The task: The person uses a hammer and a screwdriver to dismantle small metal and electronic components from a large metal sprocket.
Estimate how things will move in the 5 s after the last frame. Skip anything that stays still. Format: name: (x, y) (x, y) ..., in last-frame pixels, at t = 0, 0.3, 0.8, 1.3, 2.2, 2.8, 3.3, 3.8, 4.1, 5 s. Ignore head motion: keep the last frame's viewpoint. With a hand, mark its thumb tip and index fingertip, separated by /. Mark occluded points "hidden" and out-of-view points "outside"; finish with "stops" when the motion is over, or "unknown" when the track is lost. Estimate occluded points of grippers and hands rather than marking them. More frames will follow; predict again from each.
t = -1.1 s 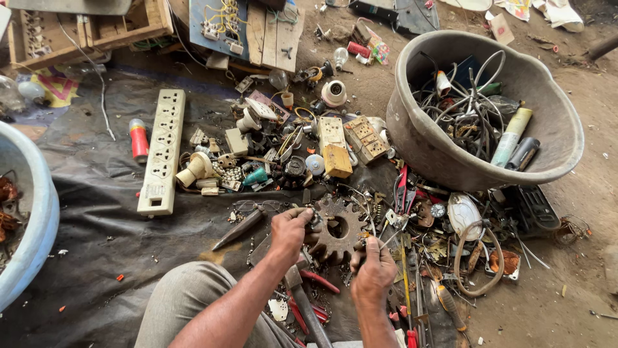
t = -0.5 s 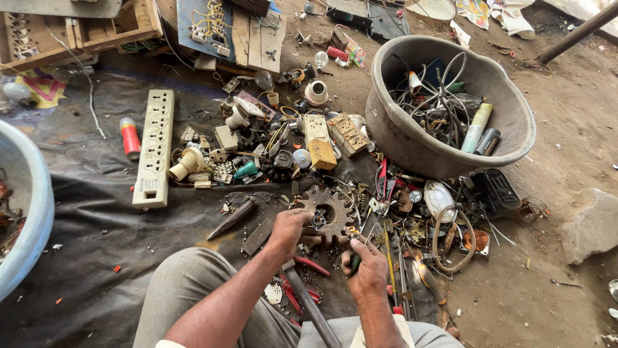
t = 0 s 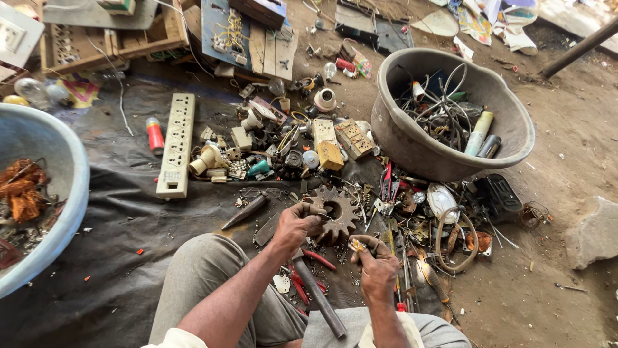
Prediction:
small square black and metal electronic component: (319, 216) (313, 224) (326, 249) (334, 260) (327, 256) (330, 259) (329, 253) (309, 218) (316, 220) (328, 229)
small screwdriver with dark green handle: (373, 251) (495, 288) (346, 253) (360, 261) (352, 264) (354, 269) (355, 260) (322, 260) (334, 241) (341, 237)
left hand: (318, 215)/(319, 212) (311, 219)/(313, 214) (324, 244)/(328, 242) (331, 250)/(336, 256) (320, 250)/(323, 243) (321, 249)/(323, 245) (322, 247)/(326, 245) (305, 219)/(307, 213) (309, 221)/(312, 214) (320, 215)/(328, 227)
right hand: (360, 247)/(358, 239) (481, 257)/(477, 252) (332, 249)/(331, 243) (345, 257)/(340, 254) (336, 264)/(335, 250) (341, 262)/(336, 257) (339, 254)/(335, 246) (330, 269)/(327, 256) (331, 241)/(330, 235) (335, 231)/(333, 230)

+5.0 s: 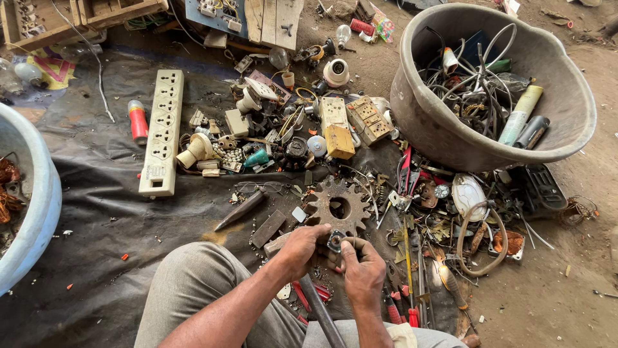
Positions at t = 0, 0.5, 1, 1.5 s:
small square black and metal electronic component: (336, 241) (326, 246) (315, 239) (312, 229)
small screwdriver with dark green handle: (351, 250) (336, 254) (326, 258) (353, 264)
left hand: (326, 224)/(336, 239) (330, 228)/(339, 241) (309, 206)/(320, 227) (292, 202)/(319, 218)
right hand: (344, 244)/(341, 241) (330, 250)/(328, 247) (320, 259)/(316, 261) (341, 259)/(345, 246)

